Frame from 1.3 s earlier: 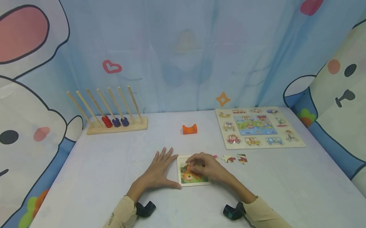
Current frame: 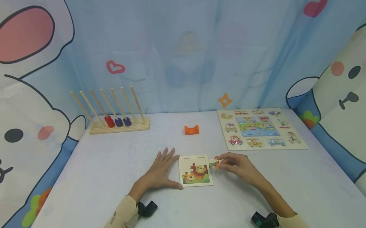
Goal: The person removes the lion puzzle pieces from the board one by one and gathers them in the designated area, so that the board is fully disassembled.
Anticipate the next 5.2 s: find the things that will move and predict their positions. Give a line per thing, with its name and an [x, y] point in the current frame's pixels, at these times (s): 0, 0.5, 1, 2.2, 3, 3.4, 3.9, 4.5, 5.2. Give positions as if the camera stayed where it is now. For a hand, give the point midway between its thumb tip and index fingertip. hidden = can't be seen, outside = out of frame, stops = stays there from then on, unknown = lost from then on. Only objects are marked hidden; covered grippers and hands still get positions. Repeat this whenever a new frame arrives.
green and orange puzzle piece: [214, 164] [223, 168] [222, 171] stops
right hand: [227, 161] [235, 165] [235, 167] [232, 168] stops

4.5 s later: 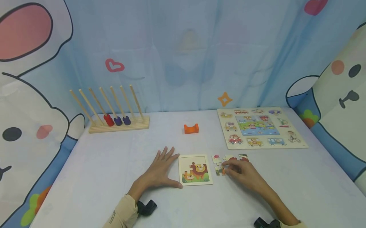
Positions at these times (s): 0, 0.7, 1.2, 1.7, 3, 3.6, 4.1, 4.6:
right hand: [232, 167] [231, 166] [213, 159] [205, 164] stops

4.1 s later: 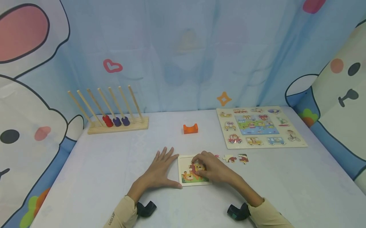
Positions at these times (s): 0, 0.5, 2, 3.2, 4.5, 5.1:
red lion mane puzzle piece: [193, 168] [193, 168] [194, 168] [194, 167] [198, 165] [214, 164]
right hand: [204, 167] [204, 166] [204, 165] [203, 164] [206, 160] [223, 158]

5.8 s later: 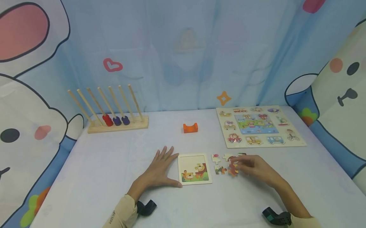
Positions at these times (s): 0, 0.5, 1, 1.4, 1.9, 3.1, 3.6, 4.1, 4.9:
right hand: [241, 163] [241, 163] [241, 162] [242, 162] [242, 163] [232, 159] [215, 162] [214, 164] [213, 167]

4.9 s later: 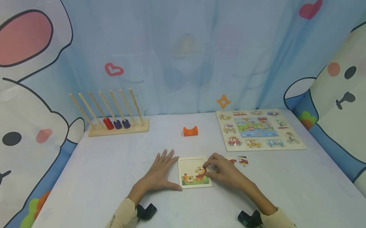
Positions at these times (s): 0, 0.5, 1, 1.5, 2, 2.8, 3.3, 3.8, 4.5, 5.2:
lion face puzzle piece: [201, 170] [201, 171] [201, 171] [201, 170] [201, 170] [201, 170] [201, 169] [205, 166] [220, 164] [237, 168]
right hand: [213, 170] [213, 170] [214, 169] [214, 169] [214, 169] [213, 167] [214, 165] [217, 161] [231, 160] [248, 163]

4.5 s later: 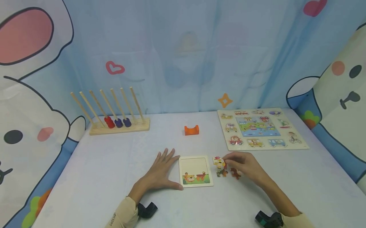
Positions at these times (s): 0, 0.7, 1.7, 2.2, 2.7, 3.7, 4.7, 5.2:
lion face puzzle piece: [221, 164] [238, 168] [247, 171] stops
right hand: [233, 159] [249, 162] [256, 165] [255, 164] [255, 164] [240, 156] [201, 172] [199, 174]

